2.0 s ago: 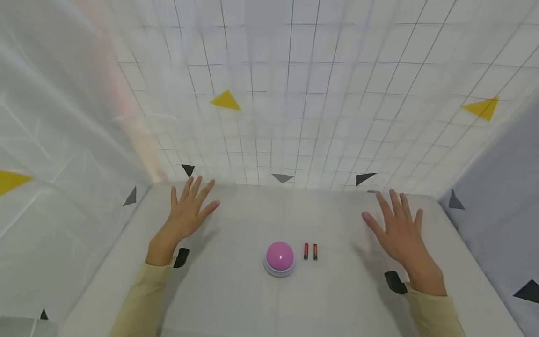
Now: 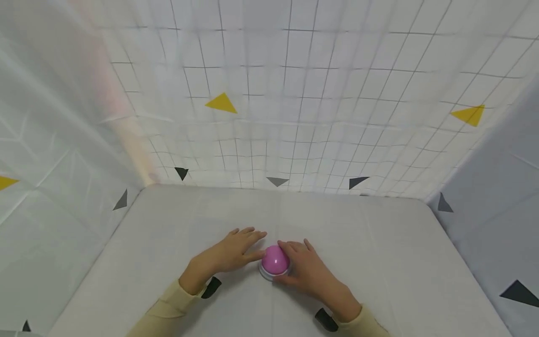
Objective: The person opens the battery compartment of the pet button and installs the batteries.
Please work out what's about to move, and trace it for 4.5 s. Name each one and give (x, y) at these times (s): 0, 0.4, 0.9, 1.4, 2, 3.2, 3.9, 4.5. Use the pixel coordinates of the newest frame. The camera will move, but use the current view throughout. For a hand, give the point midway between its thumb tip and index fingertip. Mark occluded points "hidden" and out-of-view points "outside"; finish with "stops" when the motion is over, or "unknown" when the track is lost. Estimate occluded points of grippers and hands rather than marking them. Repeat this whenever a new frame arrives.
pink and white pet button: (275, 262) (274, 263) (275, 262) (281, 256) (282, 250) (281, 258) (280, 251) (279, 248)
left hand: (271, 245) (273, 258) (275, 260) (274, 253) (280, 249) (284, 251) (282, 245) (280, 243)
right hand: (281, 261) (279, 264) (280, 264) (281, 258) (285, 251) (287, 242) (291, 235) (290, 247)

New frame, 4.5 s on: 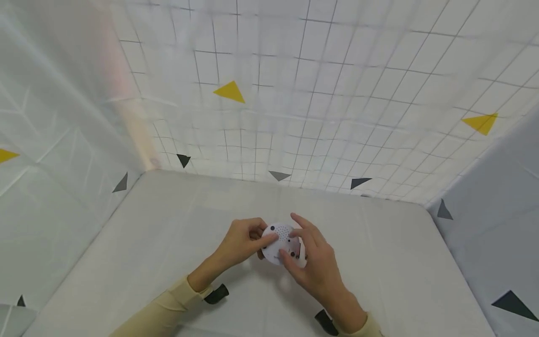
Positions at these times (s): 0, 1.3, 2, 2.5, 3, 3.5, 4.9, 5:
right hand: (291, 243) (283, 256) (282, 256) (281, 254) (283, 254) (285, 256) stops

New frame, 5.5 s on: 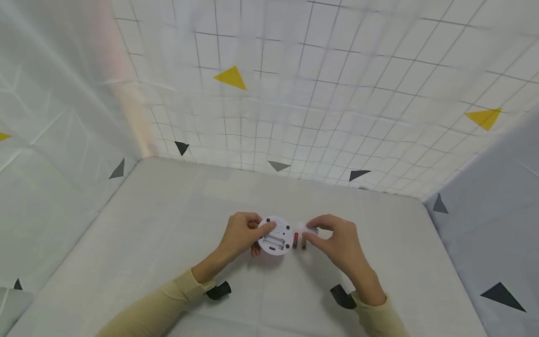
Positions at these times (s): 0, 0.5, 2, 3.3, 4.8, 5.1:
white battery cover: (307, 229) (320, 227) hidden hidden hidden hidden
red and black battery: (296, 241) (296, 241) (296, 241) hidden (283, 240) (277, 241)
right hand: (312, 230) (325, 227) (301, 241) (297, 244) (293, 243) (288, 247)

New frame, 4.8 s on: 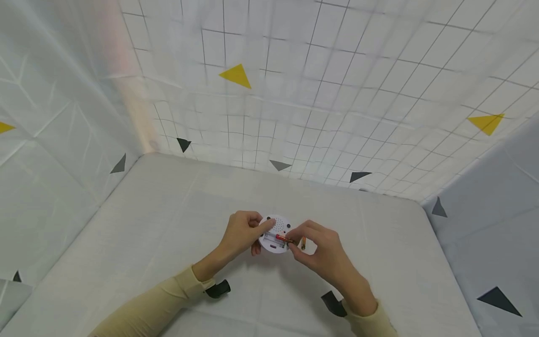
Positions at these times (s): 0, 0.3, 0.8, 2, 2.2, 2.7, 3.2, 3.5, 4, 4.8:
right hand: (295, 243) (289, 246) (291, 235) (288, 236) (288, 237) (289, 235) (301, 231) (303, 237) (300, 242) (301, 241)

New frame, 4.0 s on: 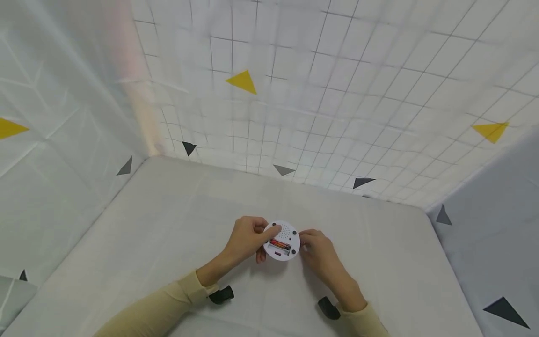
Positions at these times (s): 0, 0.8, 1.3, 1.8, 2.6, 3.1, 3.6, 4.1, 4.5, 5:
red and black battery: hidden hidden (307, 238) (306, 235) (293, 240) (281, 245) (279, 249) stops
right hand: (303, 246) (304, 245) (307, 238) (307, 234) (295, 238) (285, 245) (281, 250) (281, 251) (281, 252) (276, 257)

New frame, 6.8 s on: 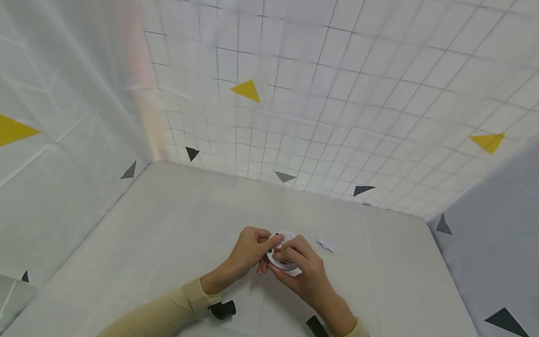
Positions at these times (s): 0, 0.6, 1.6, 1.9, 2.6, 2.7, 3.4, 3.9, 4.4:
white battery cover: (326, 245) (326, 245) (326, 245) (326, 245) (322, 245) (323, 244) (322, 247) (317, 247) (312, 242)
right hand: (278, 262) (281, 259) (308, 239) (316, 237) (322, 246) (325, 245) (327, 248) (321, 245) (314, 242)

